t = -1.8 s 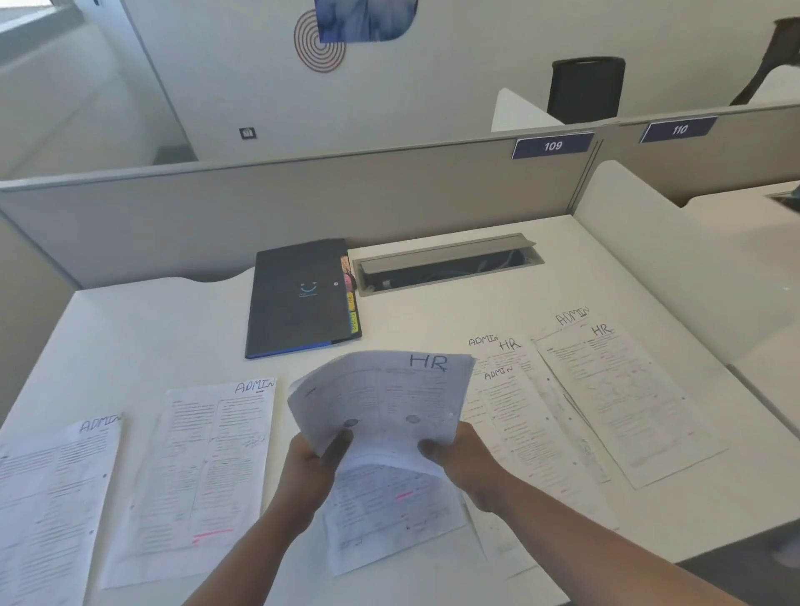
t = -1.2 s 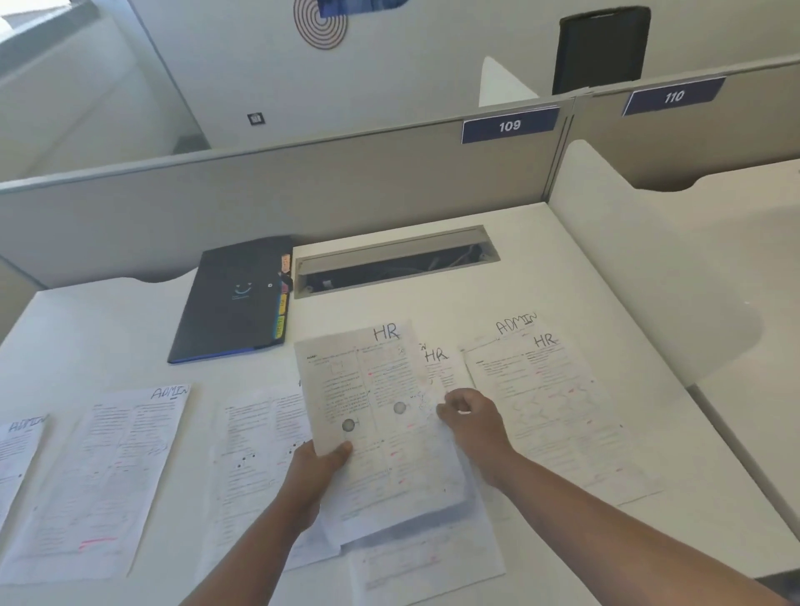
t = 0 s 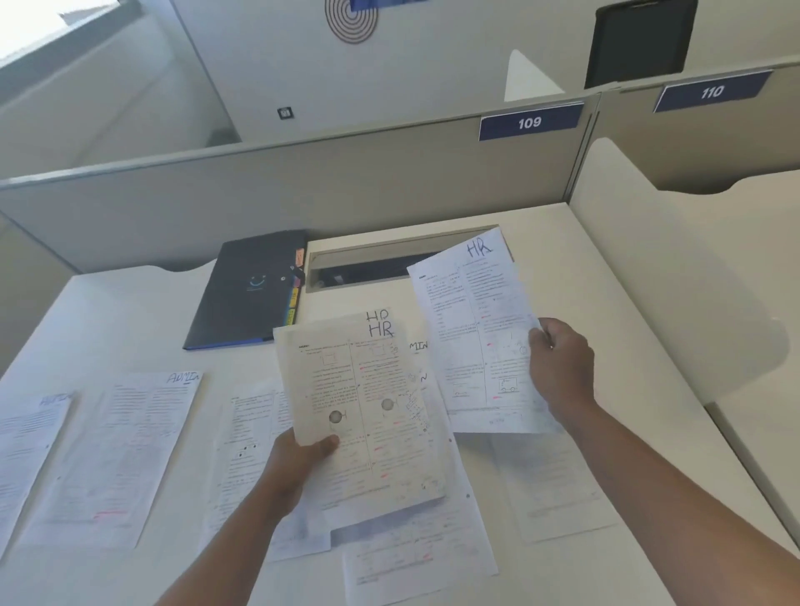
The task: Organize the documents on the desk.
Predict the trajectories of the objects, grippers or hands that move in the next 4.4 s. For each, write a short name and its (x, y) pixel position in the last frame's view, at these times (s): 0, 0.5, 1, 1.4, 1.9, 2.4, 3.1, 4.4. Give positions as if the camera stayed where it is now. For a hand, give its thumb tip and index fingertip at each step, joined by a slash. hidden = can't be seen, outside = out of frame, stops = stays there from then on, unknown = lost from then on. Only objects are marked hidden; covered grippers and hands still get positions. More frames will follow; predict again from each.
stack of HR papers: (362, 419) (317, 378) (335, 385) (362, 397) (388, 384) (396, 392) (404, 395) (437, 429)
white sheet marked HR: (482, 335) (477, 307) (442, 350) (434, 349) hidden hidden hidden hidden
HR sheet with zigzag diagrams: (548, 475) (548, 475) (548, 475) (548, 475) (548, 475) (548, 475) (548, 475) (552, 418)
left hand: (341, 446)/(336, 429) (302, 414)/(300, 382) (319, 411)/(313, 385) (326, 397)/(333, 384) (345, 393)/(337, 379) (341, 423)/(353, 395) (377, 423)/(371, 403) (405, 438)/(407, 425)
right hand: (541, 333)/(526, 335) (543, 305)/(528, 304) (473, 350)/(460, 351) (444, 381)/(429, 377) (446, 386)/(434, 376) (449, 415)/(434, 408) (469, 435)/(439, 419) (623, 421)/(616, 418)

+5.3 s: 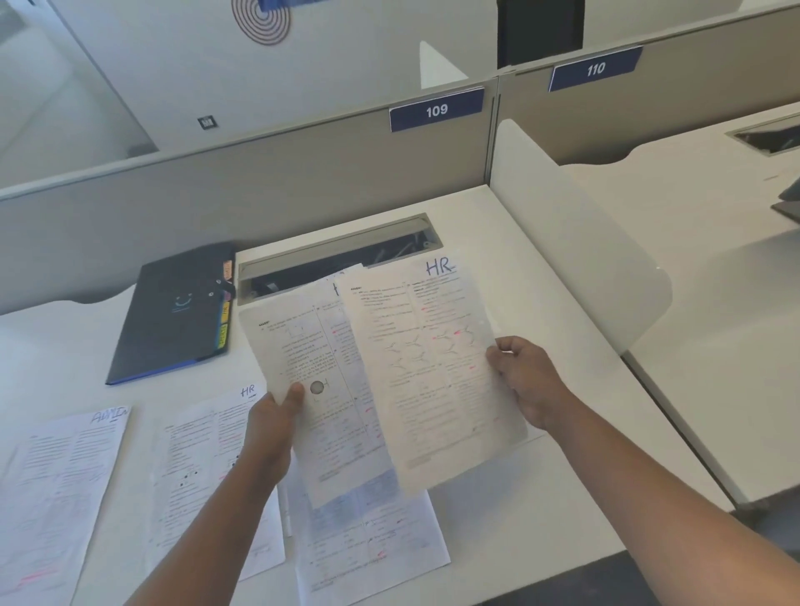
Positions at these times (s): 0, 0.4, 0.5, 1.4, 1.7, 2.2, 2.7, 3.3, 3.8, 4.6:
stack of HR papers: (325, 394) (352, 392) (352, 395) (317, 387) (315, 401) (313, 423) (318, 420) (309, 428) (252, 469) (225, 451)
HR sheet with zigzag diagrams: (431, 369) (374, 395) (369, 397) (316, 387) (314, 401) (313, 423) (317, 420) (308, 428) (252, 469) (225, 451)
HR sheet with black dot diagrams: (210, 481) (210, 481) (210, 481) (210, 481) (210, 481) (210, 481) (210, 481) (210, 481) (210, 481) (79, 448)
left hand: (301, 387)/(308, 382) (307, 394)/(321, 378) (284, 381)/(311, 372) (263, 416)/(266, 404) (260, 430)/(255, 431) (278, 460)/(279, 474) (290, 462)/(295, 444) (222, 495)/(214, 482) (160, 520)/(131, 509) outside
right hand: (483, 352)/(481, 353) (426, 370)/(423, 370) (417, 379)/(410, 372) (374, 394)/(369, 394) (374, 410)/(376, 417) (378, 429)/(351, 414) (367, 416)/(367, 424) (342, 427)/(337, 424) (285, 466)/(286, 457) (248, 457)/(251, 444)

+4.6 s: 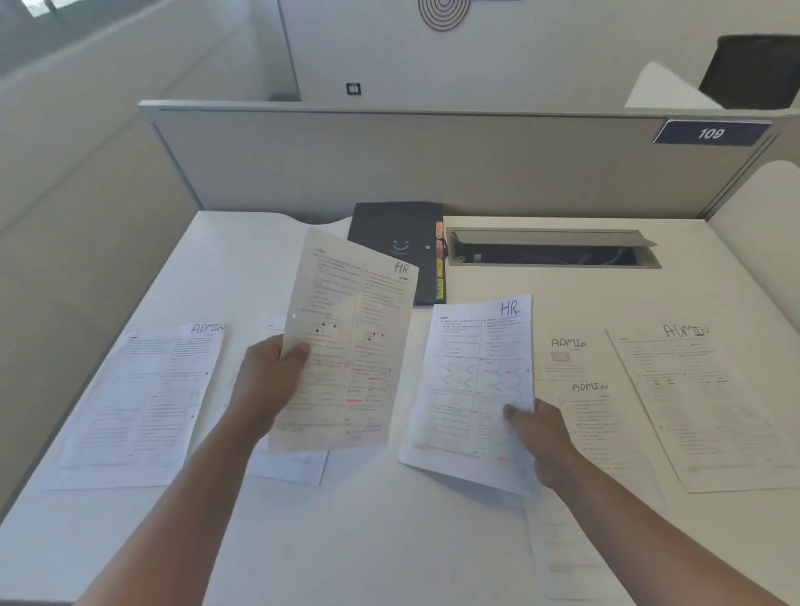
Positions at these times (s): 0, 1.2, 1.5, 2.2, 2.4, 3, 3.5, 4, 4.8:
stack of HR papers: (475, 394) (409, 388) (409, 387) (406, 388) (404, 391) (404, 386) (405, 387) (400, 385) (396, 379)
HR sheet with zigzag diagrams: (475, 394) (481, 356) (476, 356) (466, 371) (470, 370) (455, 377) (450, 375) (443, 365) (434, 363)
HR sheet with black dot diagrams: (346, 347) (393, 389) (389, 385) (378, 401) (383, 400) (366, 402) (363, 403) (360, 399) (350, 396)
left hand: (307, 345)/(319, 351) (345, 374)/(346, 375) (341, 374)/(340, 376) (332, 383)/(333, 377) (337, 387)/(338, 383) (323, 386)/(323, 383) (319, 392)/(316, 383) (315, 392)/(316, 377) (314, 389)/(313, 373)
right hand: (505, 406)/(500, 395) (462, 393)/(456, 393) (463, 393)/(461, 389) (478, 378)/(468, 379) (463, 390)/(461, 386) (489, 373)/(475, 374) (489, 374)/(477, 374) (485, 374)/(472, 373) (467, 380)/(469, 364)

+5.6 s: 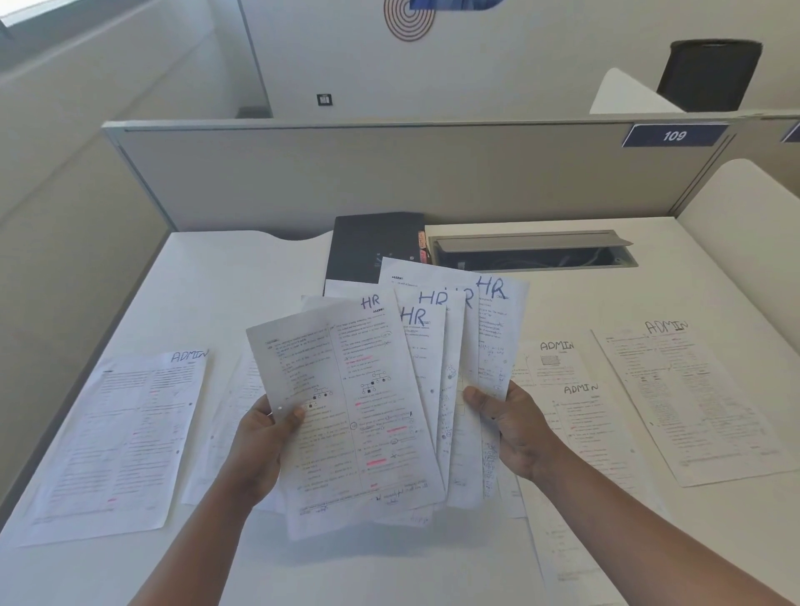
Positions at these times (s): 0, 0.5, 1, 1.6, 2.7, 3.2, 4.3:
stack of HR papers: (394, 400) (403, 414) (421, 341) (417, 390) (415, 392) (417, 393) (441, 340)
HR sheet with black dot diagrams: (348, 410) (400, 406) (413, 341) (417, 390) (415, 392) (417, 393) (441, 340)
left hand: (305, 415)/(309, 396) (354, 407)/(351, 392) (342, 366)/(354, 362) (336, 379)/(370, 367) (329, 387)/(363, 374) (331, 387)/(356, 374) (379, 412)/(389, 402)
right hand: (464, 395)/(459, 380) (470, 375)/(438, 388) (478, 392)/(471, 386) (472, 415)/(451, 399) (462, 425)/(447, 401) (457, 432)/(444, 413) (468, 365)/(461, 352)

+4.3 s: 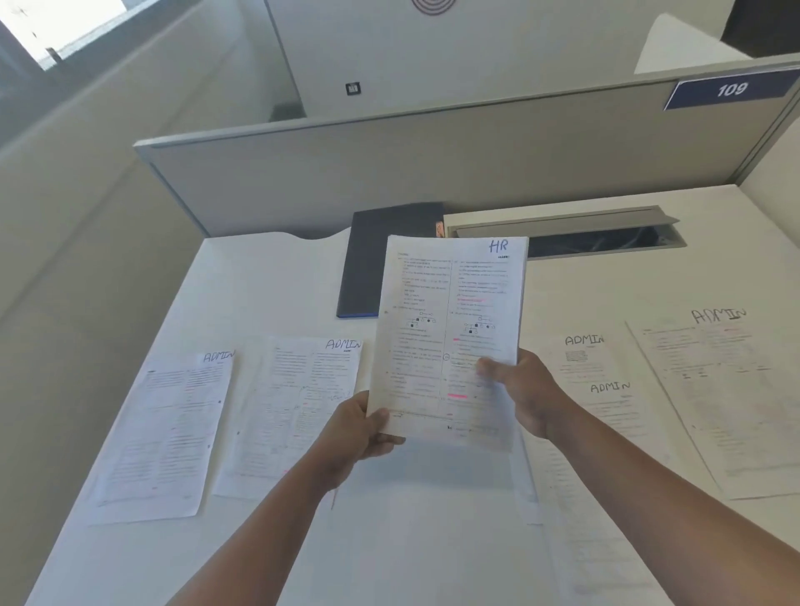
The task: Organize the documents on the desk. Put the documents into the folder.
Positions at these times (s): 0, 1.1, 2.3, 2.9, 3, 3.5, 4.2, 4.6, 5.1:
stack of HR papers: (448, 340) (417, 350) (489, 238) (494, 253) (495, 254) (495, 246) (477, 225) (494, 193) (470, 212)
HR sheet with black dot diagrams: (448, 340) (417, 350) (489, 238) (494, 253) (495, 254) (495, 246) (477, 225) (494, 193) (470, 212)
black expanding folder with colored tabs: (371, 256) (371, 256) (371, 256) (396, 252) (397, 251) (392, 250) stops
left hand: (384, 414)/(395, 404) (361, 369)/(372, 359) (433, 308)/(409, 275) (410, 280)/(411, 289) (403, 268)/(404, 290) (372, 269)/(372, 286) (368, 271)/(365, 288) stops
right hand: (475, 367)/(469, 352) (461, 386)/(450, 366) (498, 274)/(496, 264) (506, 282)/(503, 271) (509, 283)/(506, 271) (521, 270)/(514, 263) (505, 244)/(496, 239) (524, 221)/(515, 223) (504, 229)/(491, 230)

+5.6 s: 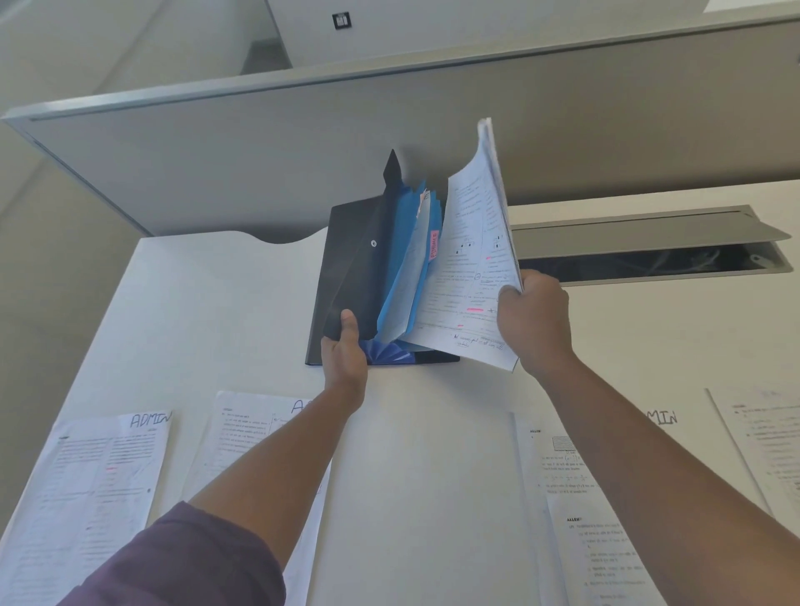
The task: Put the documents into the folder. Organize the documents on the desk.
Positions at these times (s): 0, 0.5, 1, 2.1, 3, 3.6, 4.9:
stack of HR papers: (469, 262) (457, 265) (445, 264) hidden hidden hidden hidden
HR sheet with black dot diagrams: (469, 262) (457, 265) (445, 264) hidden hidden hidden hidden
black expanding folder with colored tabs: (375, 275) (376, 274) (379, 277) (388, 276) (388, 286) stops
white sheet marked ADMIN: (244, 444) (244, 444) (244, 444) (244, 444) (244, 444) (244, 444) (286, 461)
left hand: (345, 311)/(341, 326) (346, 311)/(343, 326) (357, 310)/(350, 330) (389, 307)/(399, 328) (336, 511)/(332, 461) outside/(148, 586) outside/(80, 559)
right hand: (520, 292)/(511, 302) (493, 293)/(490, 296) (443, 289)/(445, 284) (432, 294)/(421, 300) (434, 474)/(422, 473) (294, 563)/(343, 509) (243, 560)/(234, 551)

